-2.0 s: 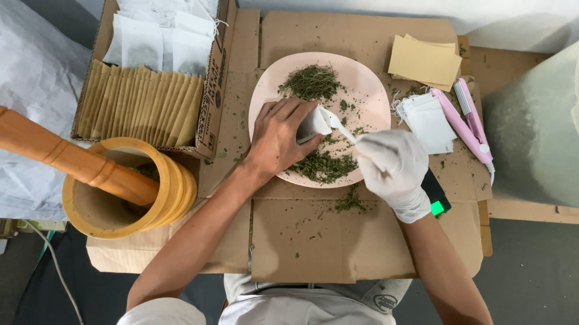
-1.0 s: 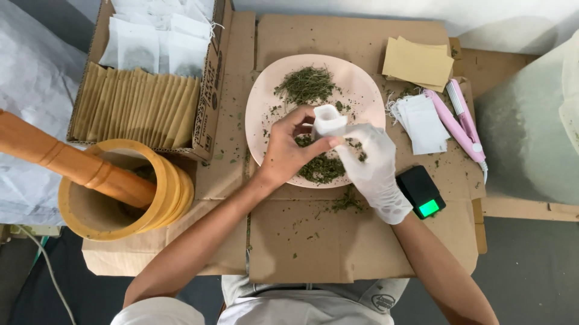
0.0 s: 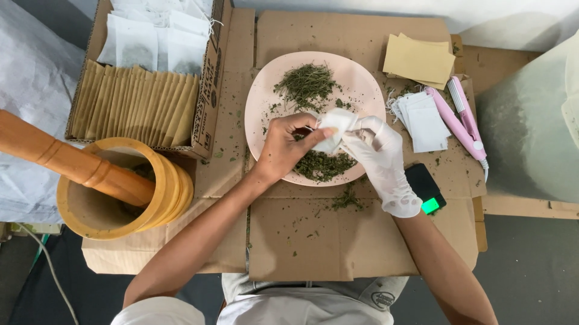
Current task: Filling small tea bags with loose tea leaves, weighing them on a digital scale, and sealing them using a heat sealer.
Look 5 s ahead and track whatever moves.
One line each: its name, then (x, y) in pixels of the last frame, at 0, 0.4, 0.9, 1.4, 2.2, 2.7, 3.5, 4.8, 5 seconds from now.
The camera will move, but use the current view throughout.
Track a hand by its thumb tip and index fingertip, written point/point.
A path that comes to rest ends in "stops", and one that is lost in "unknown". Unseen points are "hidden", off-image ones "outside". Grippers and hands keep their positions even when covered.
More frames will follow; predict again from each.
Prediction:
white drawstring tea bag: (333, 130) (335, 128) (336, 122) (339, 127) (349, 132) (436, 172) (440, 180) stops
left hand: (331, 130)/(331, 132) (337, 138)/(334, 133) (338, 141)/(336, 138) (335, 137)/(341, 135) (334, 127)/(334, 134) (429, 156)/(412, 162) (429, 160)/(422, 163) stops
right hand: (342, 132)/(350, 132) (343, 133)/(350, 129) (348, 132)/(354, 128) (350, 131)/(359, 131) (364, 133)/(372, 131) (453, 177)/(469, 167) (476, 192)/(483, 180) (473, 191)/(475, 181) (472, 190)/(474, 180)

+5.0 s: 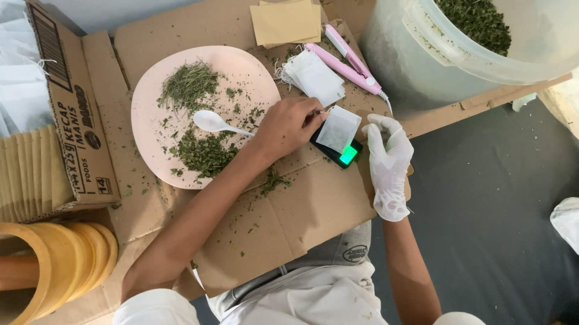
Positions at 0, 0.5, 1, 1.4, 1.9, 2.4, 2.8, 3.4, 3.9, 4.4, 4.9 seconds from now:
white drawstring tea bag: (338, 129) (335, 131) (269, 128) (153, 95) (20, 66) outside outside outside outside hidden hidden
left hand: (323, 112)/(320, 118) (317, 106)/(322, 97) (254, 124)/(254, 113) (135, 87)/(133, 112) (3, 61)/outside outside outside outside outside outside outside
right hand: (371, 126)/(370, 116) (351, 119)/(361, 105) (285, 113)/(285, 96) (180, 93)/(169, 82) outside outside (0, 90)/outside (6, 120)/outside outside outside (2, 108)/outside

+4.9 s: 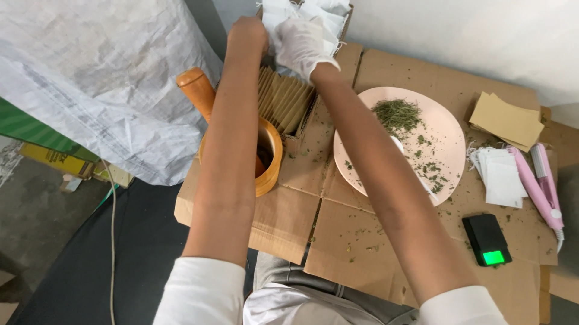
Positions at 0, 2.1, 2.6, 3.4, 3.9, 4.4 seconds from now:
white drawstring tea bag: (502, 178) (502, 178) (502, 178) (513, 177) (533, 179) (550, 181)
left hand: (257, 48)/(258, 41) (370, 31)/(365, 33) (426, 141)/(410, 148) (491, 184)/(513, 171) (508, 181)/(535, 157) (545, 171)/(530, 173)
right hand: (285, 57)/(285, 53) (373, 27)/(381, 33) (414, 156)/(419, 154) (497, 197)/(525, 191) (556, 190)/(560, 188) (567, 201)/outside

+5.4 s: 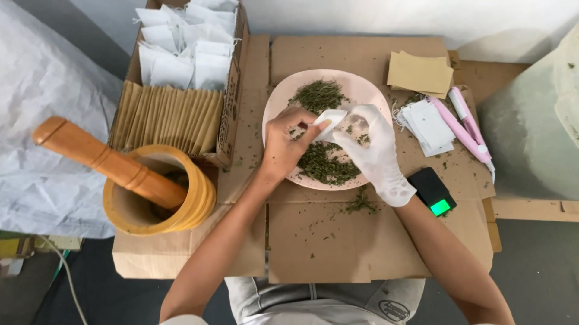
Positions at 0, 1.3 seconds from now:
left hand: (325, 121)/(324, 125) (333, 136)/(332, 118)
right hand: (335, 130)/(344, 113) (343, 134)/(337, 128)

